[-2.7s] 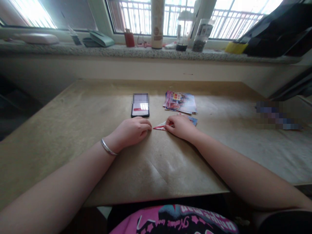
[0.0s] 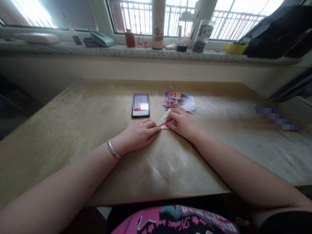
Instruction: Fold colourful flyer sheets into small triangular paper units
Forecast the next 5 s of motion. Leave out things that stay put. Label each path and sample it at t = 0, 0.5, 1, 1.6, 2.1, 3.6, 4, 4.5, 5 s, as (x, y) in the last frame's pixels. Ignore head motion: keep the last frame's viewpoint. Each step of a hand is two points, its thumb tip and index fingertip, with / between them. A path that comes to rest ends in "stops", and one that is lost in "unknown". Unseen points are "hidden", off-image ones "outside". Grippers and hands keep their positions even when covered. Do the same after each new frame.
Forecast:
colourful flyer sheet: (166, 120) (169, 119) (170, 118) (171, 118) (170, 117) (174, 120) (174, 120) (172, 119) (169, 118)
right hand: (166, 123)/(167, 122) (174, 127)/(168, 128) (174, 128)/(170, 128) (172, 130)/(167, 130) (172, 130)/(164, 129) (191, 123)/(183, 129) (196, 122)/(189, 128) (182, 125)/(174, 127) (176, 129)/(168, 130)

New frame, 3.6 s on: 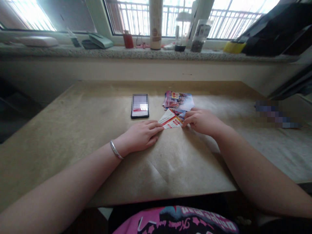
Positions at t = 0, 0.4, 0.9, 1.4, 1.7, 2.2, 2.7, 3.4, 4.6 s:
colourful flyer sheet: (173, 120) (174, 120) (171, 119) (168, 118) (168, 119) (167, 119) (167, 119) (166, 118) (172, 120)
left hand: (157, 137)/(165, 129) (158, 137)/(164, 129) (158, 137)/(166, 130) (158, 137)/(165, 130) (155, 137)/(164, 131) (149, 133)/(158, 133) (145, 134)/(153, 136) (148, 134)/(155, 134) (150, 134)/(154, 133)
right hand: (190, 123)/(183, 128) (196, 121)/(188, 127) (181, 125)/(173, 127) (175, 129)/(167, 130) (175, 129)/(167, 130) (176, 129)/(167, 130) (174, 129)/(168, 131) (171, 131)/(161, 130) (192, 123)/(186, 127)

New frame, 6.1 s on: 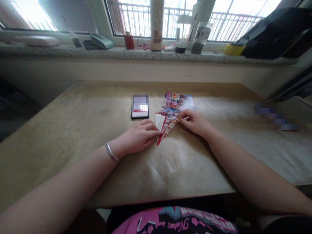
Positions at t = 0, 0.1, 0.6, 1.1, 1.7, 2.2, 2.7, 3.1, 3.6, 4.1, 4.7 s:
left hand: (156, 138)/(163, 135) (157, 138)/(163, 135) (159, 137)/(164, 134) (158, 138)/(165, 134) (158, 137)/(162, 133) (154, 134)/(161, 133) (154, 135)/(160, 129) (154, 135)/(159, 125) (153, 132)/(155, 124) (153, 133)/(153, 128) (147, 127)/(144, 130)
right hand: (179, 119)/(179, 120) (180, 118)/(180, 123) (175, 132)/(175, 127) (170, 131)/(164, 127) (169, 126)/(167, 118) (168, 127)/(163, 116) (169, 130)/(163, 126) (174, 134)/(168, 130) (177, 138)/(172, 130) (182, 128)/(177, 130) (185, 128)/(184, 130)

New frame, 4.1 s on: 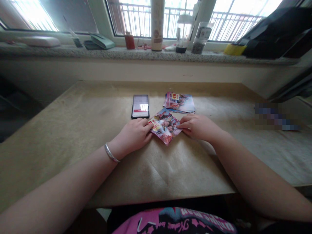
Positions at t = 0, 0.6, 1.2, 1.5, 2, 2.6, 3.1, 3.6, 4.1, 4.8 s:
colourful flyer sheet: (166, 125) (165, 122) (164, 119) (164, 119) (164, 120) (163, 120) (162, 122) (160, 120) stops
left hand: (153, 133)/(153, 128) (148, 127)/(144, 130) (153, 125)/(146, 126) (151, 125)/(146, 125) (145, 125)/(146, 125) (146, 125)/(146, 125) (148, 126)/(150, 128) (155, 138)/(160, 132) (157, 142)/(156, 140) (151, 129)/(149, 133)
right hand: (182, 128)/(177, 130) (185, 128)/(184, 130) (171, 126)/(179, 126) (171, 126)/(181, 127) (180, 126)/(182, 126) (180, 126)/(183, 127) (179, 130)/(175, 132) (173, 133)/(168, 133) (173, 134)/(170, 135) (172, 131)/(167, 131)

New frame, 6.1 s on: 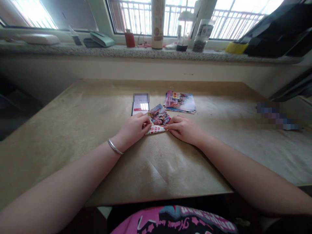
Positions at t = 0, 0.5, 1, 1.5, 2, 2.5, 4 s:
left hand: (151, 125)/(149, 126) (151, 129)/(155, 127) (152, 131)/(154, 129) (153, 131)/(154, 125) (156, 133)/(157, 127) (156, 133)/(158, 128) (160, 137)/(164, 129)
right hand: (169, 130)/(163, 129) (170, 130)/(163, 129) (169, 130)/(162, 128) (169, 130)/(163, 129) (170, 130)/(164, 129) (170, 130)/(163, 129) (174, 128)/(170, 129)

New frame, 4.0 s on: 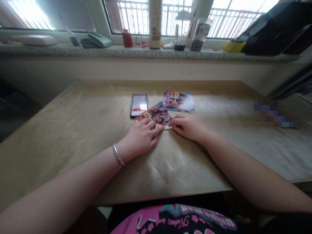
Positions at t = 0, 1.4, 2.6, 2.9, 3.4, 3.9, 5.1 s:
left hand: (159, 136)/(163, 128) (160, 137)/(164, 128) (160, 137)/(164, 129) (159, 137)/(163, 128) (160, 137)/(164, 128) (158, 138)/(164, 128) (151, 137)/(157, 132)
right hand: (173, 128)/(169, 128) (182, 128)/(176, 131) (181, 129)/(177, 131) (178, 129)/(173, 132) (173, 130)/(167, 131) stops

